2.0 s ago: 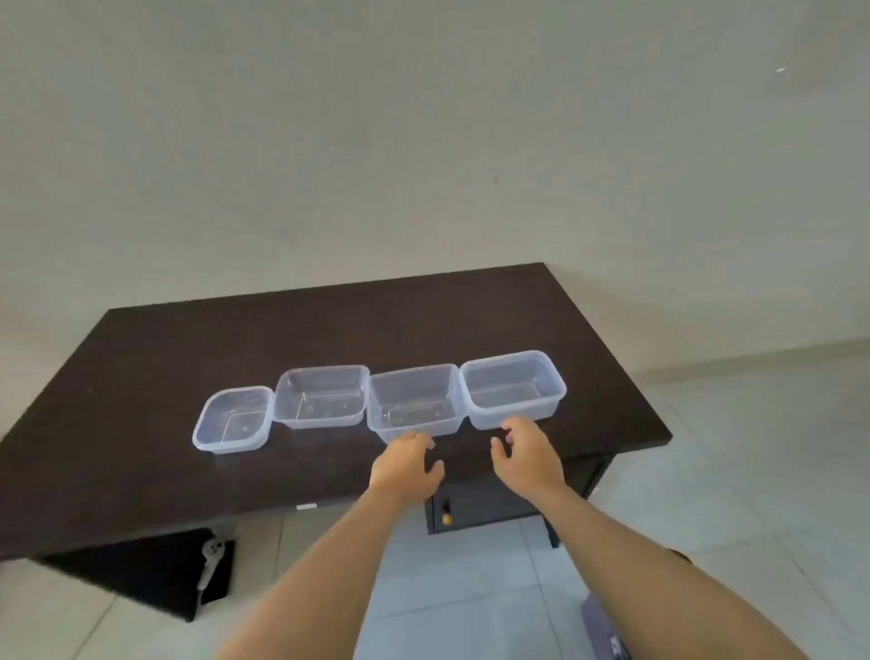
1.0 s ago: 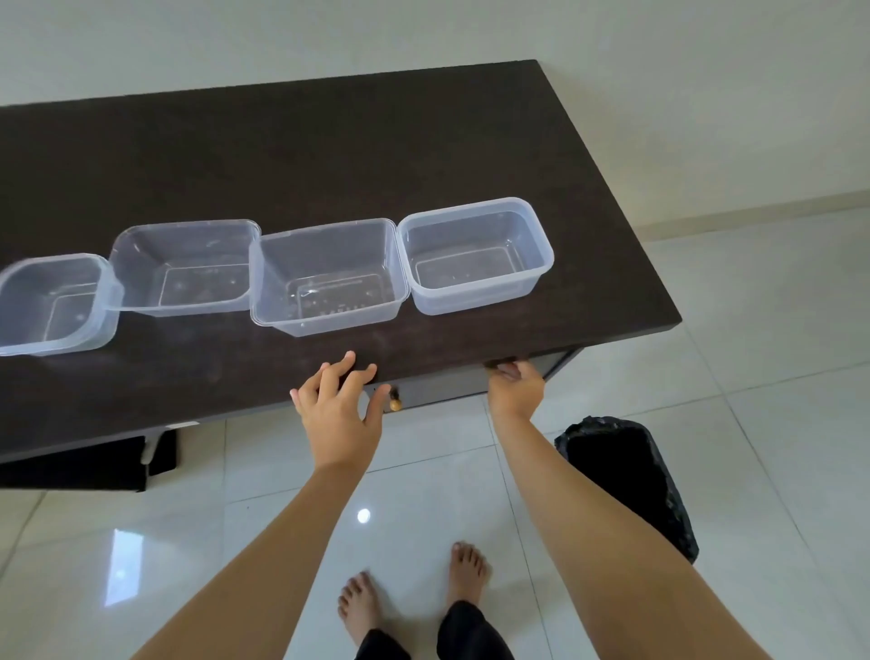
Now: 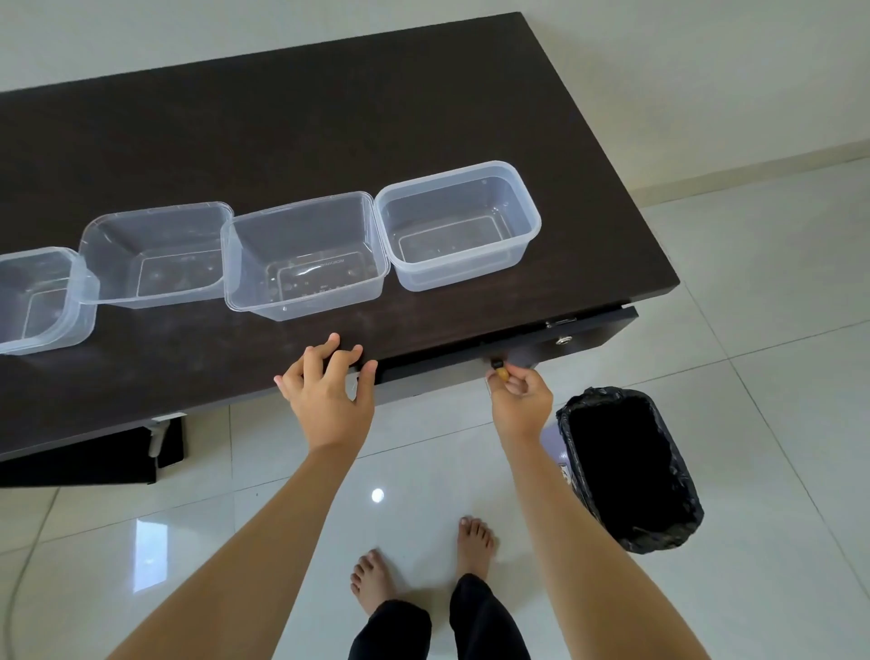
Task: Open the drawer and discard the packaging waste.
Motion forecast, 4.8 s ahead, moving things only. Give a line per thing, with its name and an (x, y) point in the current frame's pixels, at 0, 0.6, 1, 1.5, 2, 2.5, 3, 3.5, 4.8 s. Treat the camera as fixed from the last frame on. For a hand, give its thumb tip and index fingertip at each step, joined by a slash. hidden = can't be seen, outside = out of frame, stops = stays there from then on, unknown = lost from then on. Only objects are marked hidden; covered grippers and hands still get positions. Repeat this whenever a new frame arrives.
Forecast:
black desk drawer: (496, 354) (508, 388) (510, 388) (524, 417) (528, 442) (536, 449) (526, 435) stops
bunch of clear and purple plastic wrappers: hidden (520, 408) (520, 408) (520, 408) (520, 408) (520, 408) (520, 408) (518, 434) (535, 431)
left hand: (369, 365)/(358, 354) (368, 365)/(356, 351) (419, 434)/(370, 403) (447, 496)/(390, 459) (459, 551)/(400, 507) (480, 533)/(421, 489) (531, 488)/(455, 393) (503, 457)/(480, 427) (521, 466)/(505, 387)
right hand: (491, 373)/(500, 368) (520, 440)/(528, 440) (515, 450)/(529, 444) (537, 505)/(550, 496) (551, 552)/(563, 539) (626, 525)/(642, 508) (543, 465)/(563, 368) (547, 438)/(552, 426) (575, 440)/(576, 431)

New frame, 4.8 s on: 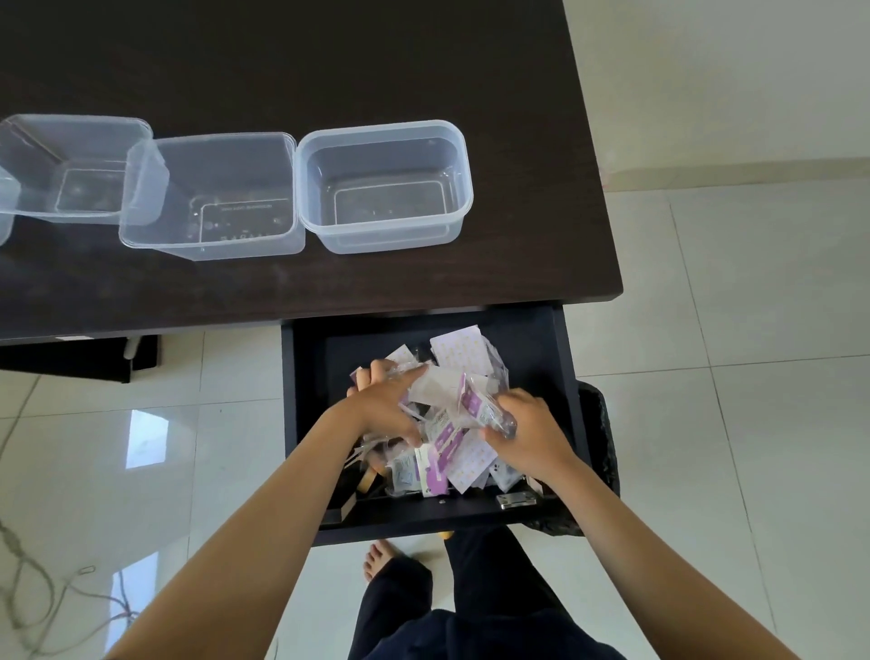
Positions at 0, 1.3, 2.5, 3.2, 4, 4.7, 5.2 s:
bunch of clear and purple plastic wrappers: (446, 415) (436, 444) (422, 458) (466, 428) (747, 456) (643, 501) (570, 458)
left hand: (419, 447)/(429, 366) (413, 481)/(405, 398) (373, 458)/(390, 434) (362, 426)/(381, 411) (697, 459)/(702, 471) (598, 503)/(606, 512) (574, 456)/(533, 454)
right hand: (483, 431)/(488, 422) (460, 455)/(473, 440) (423, 505)/(451, 473) (500, 451)/(508, 448) (788, 467)/(805, 465) (675, 510)/(688, 524) (594, 479)/(588, 449)

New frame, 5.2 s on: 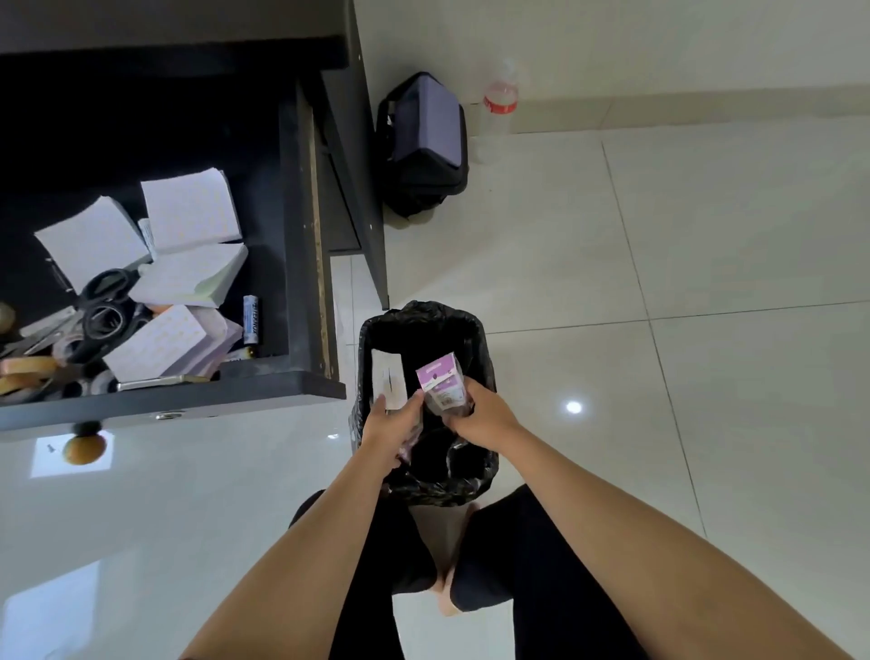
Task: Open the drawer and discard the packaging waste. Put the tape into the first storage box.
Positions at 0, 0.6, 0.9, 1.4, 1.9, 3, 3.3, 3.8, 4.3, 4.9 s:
pair of orange tape rolls: (24, 377) (24, 377) (24, 377) (24, 377) hidden (42, 381) (49, 383) (51, 385) (53, 381) outside
pair of orange tape rolls: hidden hidden hidden hidden outside outside (43, 349) (69, 369) (40, 341) outside
large black-handled scissors: (92, 295) (92, 295) (92, 295) (92, 295) (99, 320) (171, 266) (169, 254) stops
left hand: (420, 388)/(382, 395) (363, 456)/(329, 435) (71, 448)/(72, 425) outside outside (25, 387)/(56, 375) (56, 387)/(40, 389) (37, 386)/(17, 389) (26, 371)/(22, 370) outside
right hand: (443, 417)/(444, 381) (451, 422)/(474, 367) (315, 373)/(308, 342) (13, 313)/(7, 302) (80, 344)/(68, 294) (98, 303)/(95, 305) (75, 372)/(93, 351) (107, 367)/(121, 352) (58, 351)/(82, 337) (2, 299)/(27, 292)

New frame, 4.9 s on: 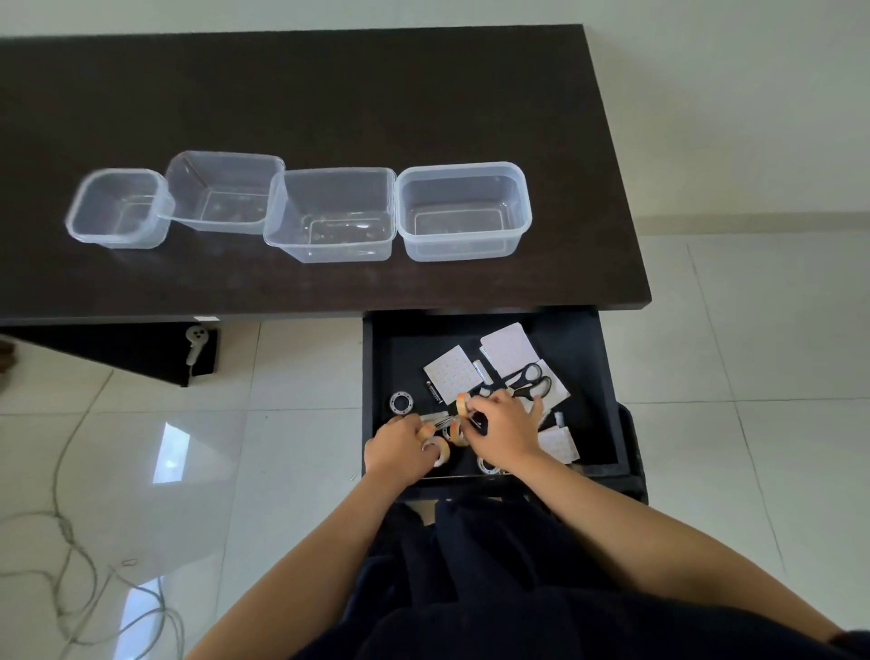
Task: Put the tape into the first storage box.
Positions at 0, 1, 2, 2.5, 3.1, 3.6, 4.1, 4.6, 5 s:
pair of orange tape rolls: (434, 442) (290, 369) (103, 212) (117, 220) stops
pair of orange tape rolls: (461, 418) (323, 353) (123, 202) (137, 199) (144, 202) stops
pair of orange tape rolls: hidden hidden hidden hidden hidden (372, 407) (372, 407) (453, 424) (449, 423)
pair of orange tape rolls: hidden hidden hidden hidden (474, 430) (474, 430) (474, 430) (486, 447) (488, 439)
left hand: (431, 444)/(424, 440) (269, 370)/(270, 374) (59, 210)/(63, 210) (76, 219)/(70, 187) (174, 372)/(173, 341) (369, 421)/(376, 401) (427, 420)/(419, 394) (457, 440)/(431, 411) (452, 432)/(425, 401)
right hand: (462, 421)/(465, 415) (326, 350)/(329, 357) (103, 189)/(109, 197) (119, 193)/(110, 181) (214, 361)/(209, 340) (423, 435)/(424, 417) (496, 438)/(496, 427) (490, 454)/(501, 413) (503, 444)/(495, 416)

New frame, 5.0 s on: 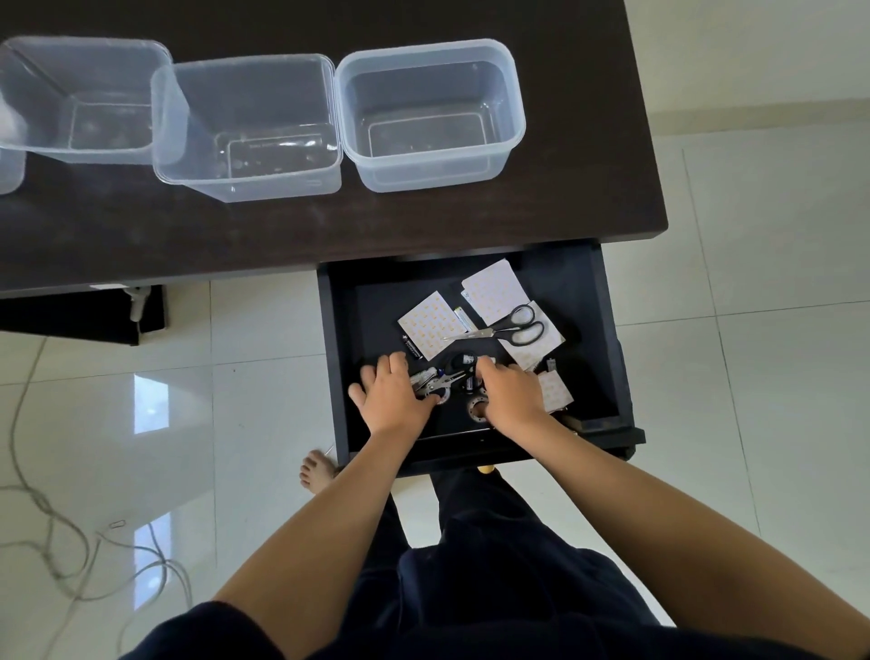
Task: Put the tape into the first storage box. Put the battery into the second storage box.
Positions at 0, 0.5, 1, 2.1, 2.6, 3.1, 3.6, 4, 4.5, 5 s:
pair of orange tape rolls: (432, 391) (423, 384) (419, 388) (304, 294) outside outside outside outside stops
pair of orange tape rolls: (478, 406) (477, 401) (478, 389) (358, 298) outside outside outside outside stops
left hand: (436, 391)/(403, 359) (429, 393)/(400, 350) (422, 393)/(409, 359) (313, 292)/(303, 293) outside outside outside outside (318, 327)/(330, 303) (413, 407)/(416, 378)
right hand: (492, 398)/(483, 369) (490, 394)/(485, 370) (475, 390)/(483, 376) (365, 306)/(364, 283) outside outside outside (33, 206)/(20, 186) (396, 334)/(389, 316) (489, 395)/(484, 376)

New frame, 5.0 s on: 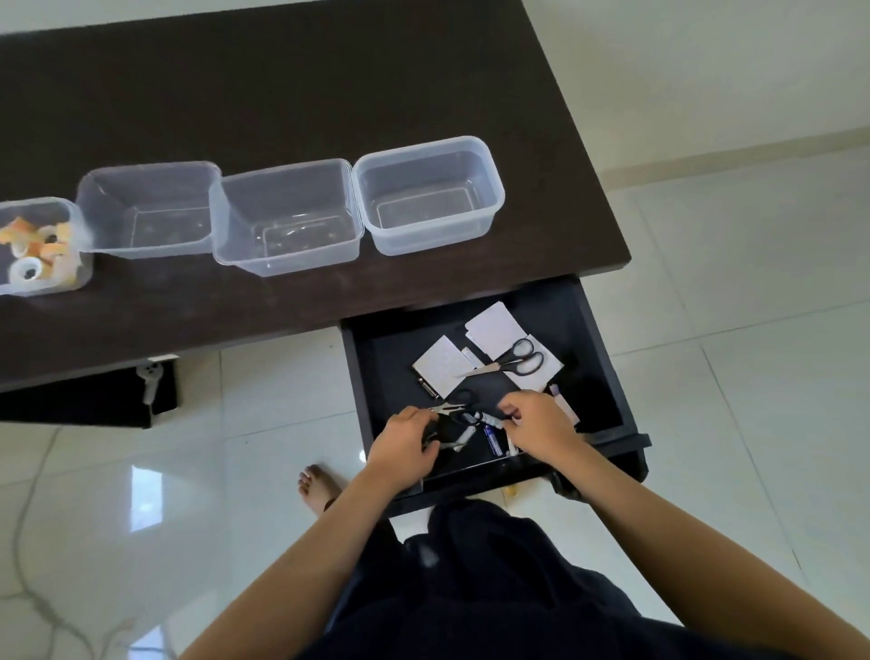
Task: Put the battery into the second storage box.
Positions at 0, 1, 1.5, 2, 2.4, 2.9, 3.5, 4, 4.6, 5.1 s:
large black-handled scissors: (508, 362) (508, 362) (508, 362) (508, 362) (508, 362) (508, 362) (493, 367) (502, 339) (504, 326) (515, 331)
small black-handled scissors: (454, 404) (450, 420) (451, 434) (447, 433) (423, 395) (411, 386) hidden hidden hidden hidden
pink patterned notepad: (564, 410) (534, 420) (536, 418) (535, 418) (532, 418) (526, 360) (505, 333) (534, 315) (530, 315) (533, 328)
white patterned notepad: (443, 366) (443, 366) (443, 366) (443, 366) (443, 366) (443, 366) (448, 364) (432, 340) (423, 337) (423, 337)
white AA battery: hidden hidden hidden (475, 354) (475, 354) (475, 354) (475, 354) (475, 354) (475, 354) (446, 389)
left hand: (438, 440)/(437, 415) (448, 439)/(444, 420) (437, 453)/(444, 435) (432, 449)/(440, 439) (422, 426)/(423, 410) (416, 403)/(399, 390) (457, 400)/(424, 340) (433, 366)/(408, 334) (425, 390)/(413, 371) (436, 404)/(429, 379)
right hand: (505, 422)/(497, 406) (528, 422)/(522, 405) (533, 440)/(536, 396) (524, 420)/(533, 404) (522, 426)/(532, 410) (519, 371)/(536, 357) (496, 362)/(496, 335) (516, 351)/(514, 336) (522, 362)/(512, 349) (481, 385)/(467, 364)

